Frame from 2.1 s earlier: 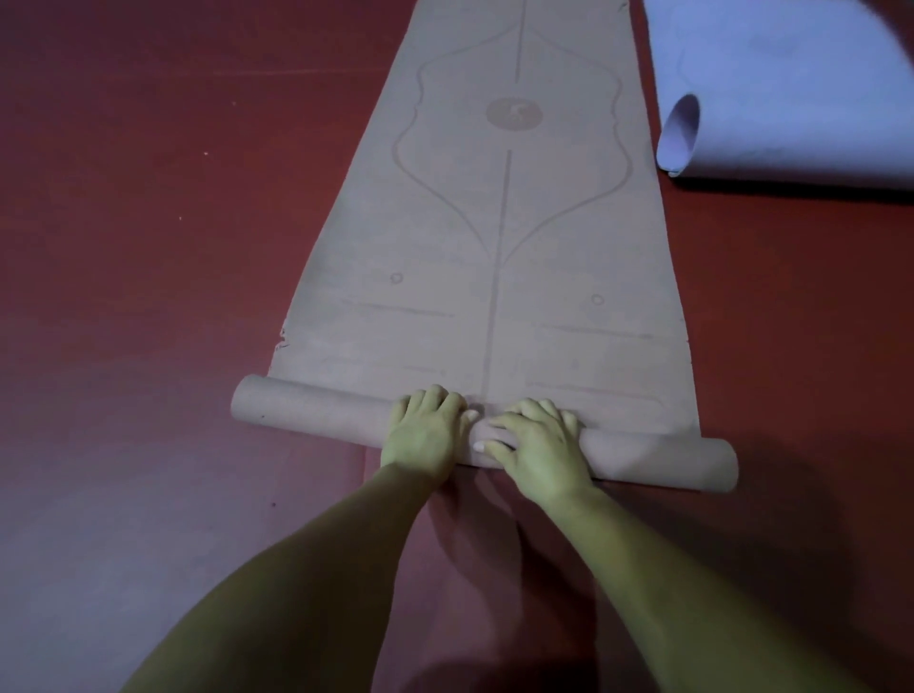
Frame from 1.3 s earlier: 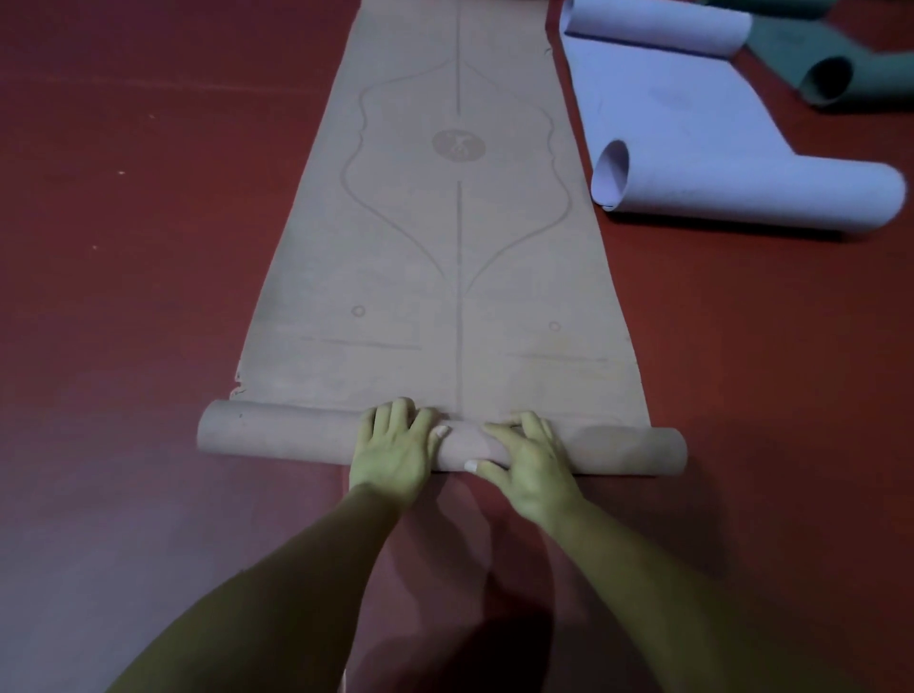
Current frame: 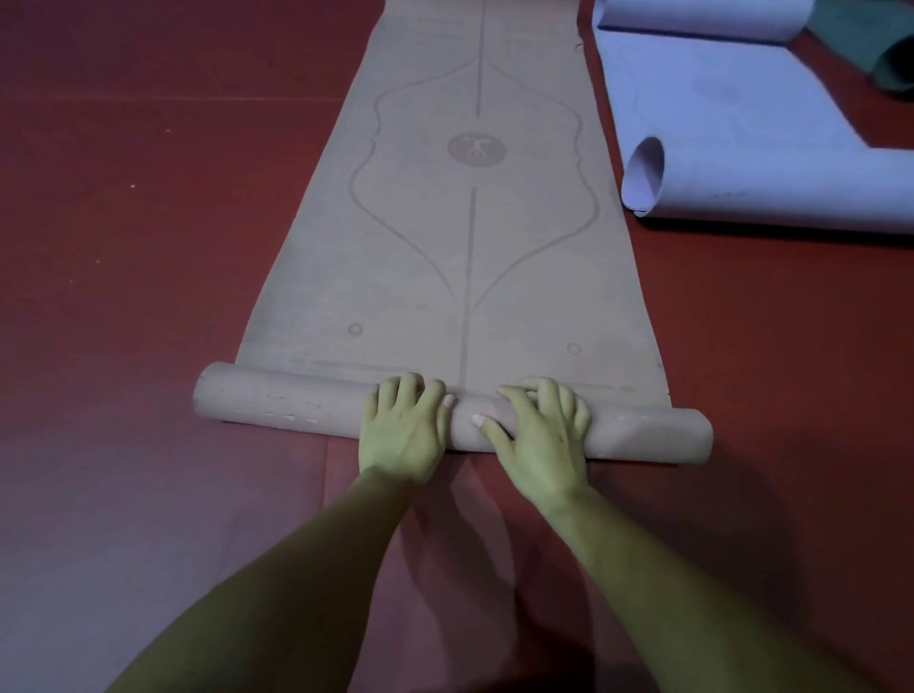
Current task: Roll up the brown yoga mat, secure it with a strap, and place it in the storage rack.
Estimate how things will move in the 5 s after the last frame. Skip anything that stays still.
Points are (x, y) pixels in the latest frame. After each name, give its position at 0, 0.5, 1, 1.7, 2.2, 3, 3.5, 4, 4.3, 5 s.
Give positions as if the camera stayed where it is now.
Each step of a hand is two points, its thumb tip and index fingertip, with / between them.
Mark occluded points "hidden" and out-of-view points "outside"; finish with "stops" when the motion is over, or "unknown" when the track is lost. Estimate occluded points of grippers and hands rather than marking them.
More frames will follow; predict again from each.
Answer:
brown yoga mat: (466, 283) (468, 267) (472, 252) (476, 222) (460, 198) (471, 180) (478, 169) (486, 157) (488, 153) (470, 131)
left hand: (440, 397)/(428, 398) (447, 375)/(435, 376) (452, 341)/(436, 352) (474, 324)/(458, 320) (467, 311)/(461, 294) (473, 273)/(462, 281) (481, 251)/(471, 251) (487, 251)/(472, 239) (488, 236)/(473, 231) (493, 216)/(481, 220)
right hand: (483, 417)/(502, 398) (495, 382)/(507, 382) (499, 379)/(517, 366) (503, 345)/(519, 333) (498, 343)/(517, 314) (506, 296)/(529, 284) (511, 249)/(522, 249) (514, 241)/(526, 245) (517, 240)/(529, 239) (523, 227)/(532, 205)

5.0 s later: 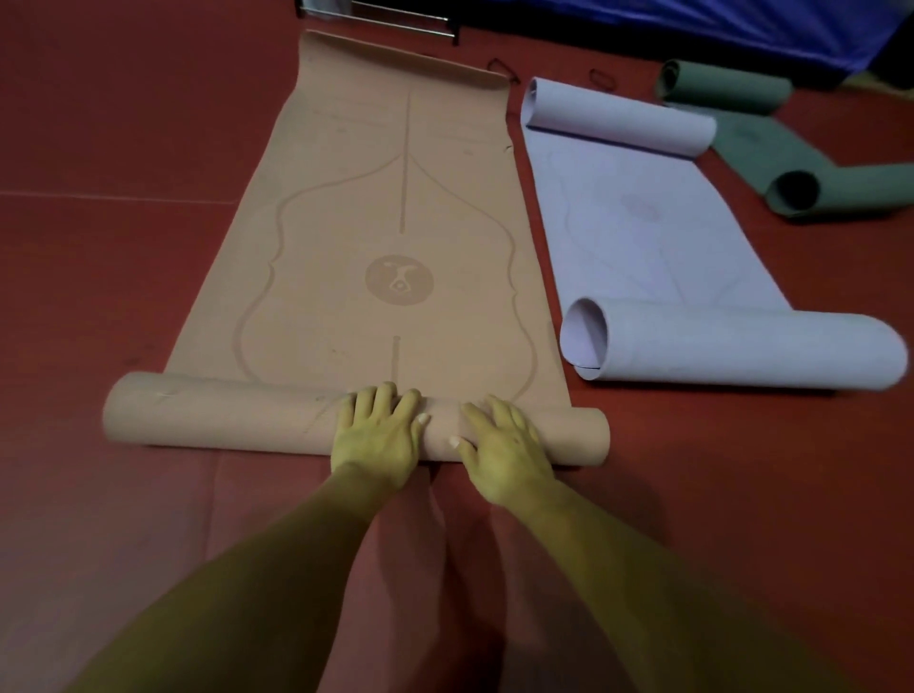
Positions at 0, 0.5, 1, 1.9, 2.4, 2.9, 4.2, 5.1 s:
brown yoga mat: (388, 307) (396, 298) (403, 290) (411, 269) (417, 248) (405, 233) (410, 193) (413, 182)
lavender yoga mat with curled ends: (678, 257) (678, 257) (678, 257) (678, 257) (678, 257) (678, 257) (644, 226) (640, 218)
left hand: (417, 417)/(403, 406) (420, 388)/(404, 388) (421, 371)/(405, 372) (424, 328)/(410, 327) (432, 312)/(416, 315) (435, 311)/(421, 302) (435, 240)/(422, 254) (446, 225)/(433, 228)
right hand: (454, 436)/(465, 396) (450, 414)/(465, 400) (455, 390)/(474, 375) (469, 354)/(486, 344) (467, 318)/(481, 319) (461, 301)/(471, 302) (471, 253)/(480, 258) (473, 249)/(489, 243)

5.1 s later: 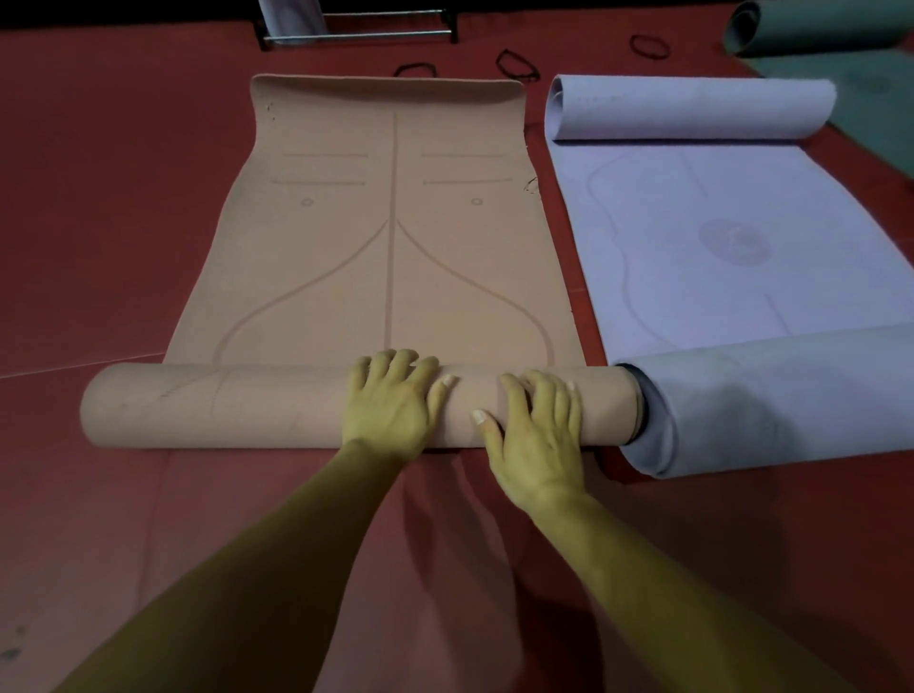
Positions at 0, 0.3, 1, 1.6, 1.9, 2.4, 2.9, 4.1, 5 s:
brown yoga mat: (383, 314) (383, 301) (386, 263) (371, 236) (378, 232) (379, 215) (383, 199) (393, 158) (371, 132)
lavender yoga mat with curled ends: (750, 286) (736, 270) (723, 243) (728, 215) (708, 212) (690, 196) (667, 181) (635, 145) (655, 104)
left hand: (440, 377)/(425, 368) (442, 370)/(430, 352) (441, 323)/(420, 322) (432, 314)/(422, 302) (432, 281)/(416, 281) (416, 234)/(405, 244) (419, 228)/(398, 228) (408, 188)/(393, 174) (414, 141)/(394, 145)
right hand: (486, 411)/(512, 386) (483, 369)/(507, 359) (477, 331)/(501, 328) (465, 324)/(486, 305) (470, 289)/(484, 279) (458, 257)/(480, 263) (449, 257)/(470, 244) (455, 166)/(470, 174) (434, 155)/(456, 142)

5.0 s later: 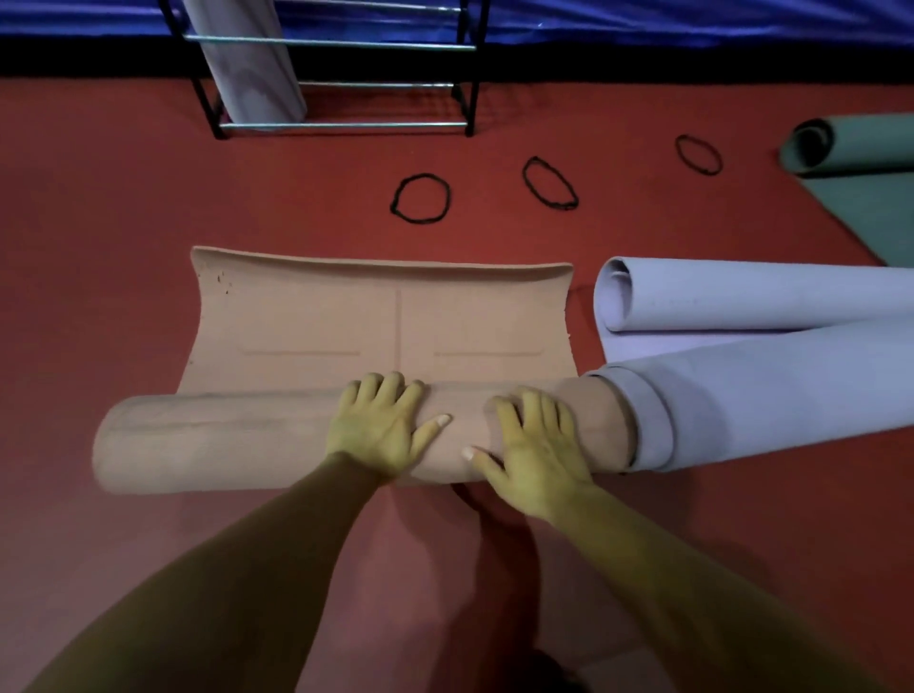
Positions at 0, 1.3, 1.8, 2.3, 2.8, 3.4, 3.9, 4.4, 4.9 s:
brown yoga mat: (377, 393) (373, 357) (380, 340) (378, 330) (378, 331) (362, 344) (246, 370) (210, 386) (198, 388)
lavender yoga mat with curled ends: (771, 364) (702, 322) (669, 296) (658, 272) (667, 285) (633, 303) (545, 321) (524, 347) (599, 342)
left hand: (440, 415)/(408, 396) (425, 327)/(400, 338) (430, 335)/(400, 316) (427, 294)/(393, 293) (426, 324)/(399, 293) (382, 390)/(389, 311) (277, 421)/(271, 329) (244, 435)/(226, 339) (205, 405)/(180, 373)
right hand: (472, 448)/(499, 410) (458, 356)/(480, 343) (452, 309)/(474, 303) (455, 324)/(473, 304) (437, 345)/(462, 299) (427, 397)/(425, 317) (326, 421)/(312, 337) (292, 427)/(268, 338) (254, 401)/(281, 353)

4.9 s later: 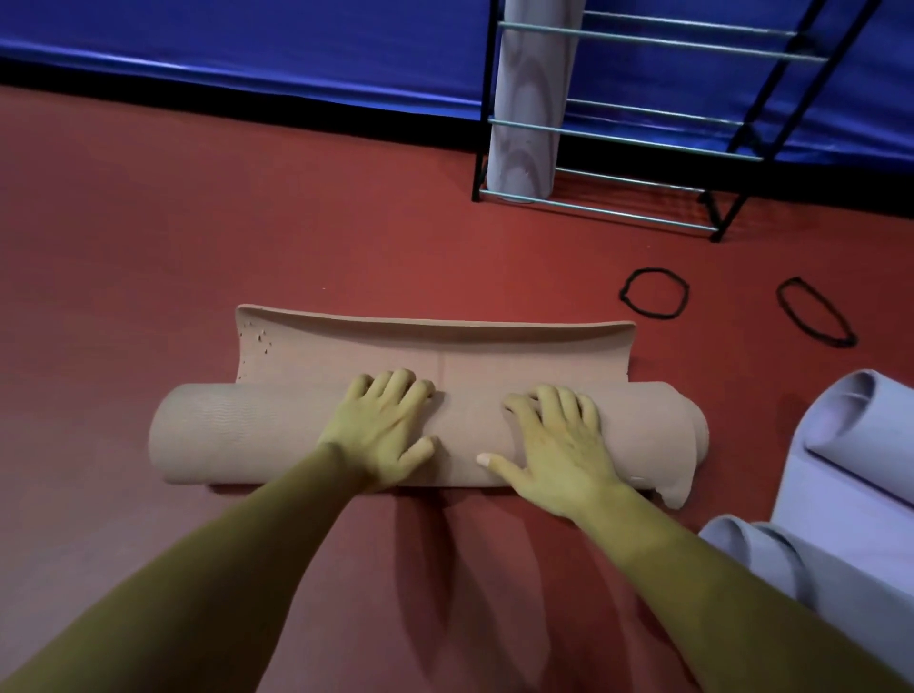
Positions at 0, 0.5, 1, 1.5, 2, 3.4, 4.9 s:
brown yoga mat: (433, 417) (427, 405) (431, 381) (436, 347) (438, 322) (430, 278) hidden
left hand: (436, 436)/(418, 396) (434, 415)/(415, 379) (426, 359)/(406, 351) (423, 325)/(404, 327) (448, 309)/(431, 293) (563, 258)/(550, 255) unknown
right hand: (483, 451)/(513, 409) (479, 428)/(496, 390) (463, 396)/(495, 358) (471, 335)/(499, 327) (470, 298)/(493, 297) (567, 265)/(589, 292) unknown

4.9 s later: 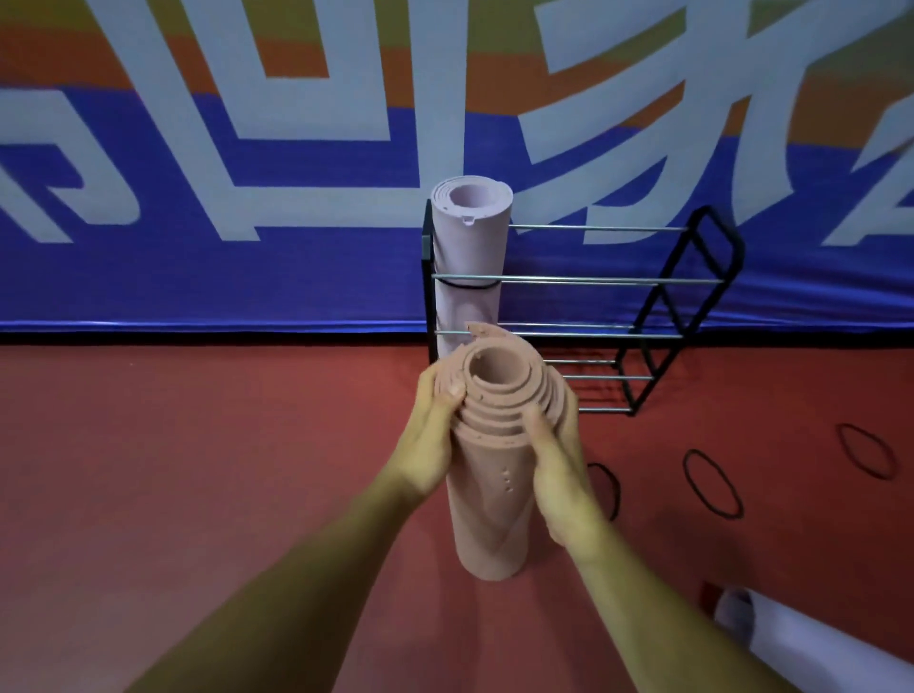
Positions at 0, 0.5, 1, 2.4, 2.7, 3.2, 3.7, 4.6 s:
brown yoga mat: hidden hidden (543, 478) (530, 464) (533, 393) (541, 306) (534, 298) (530, 297)

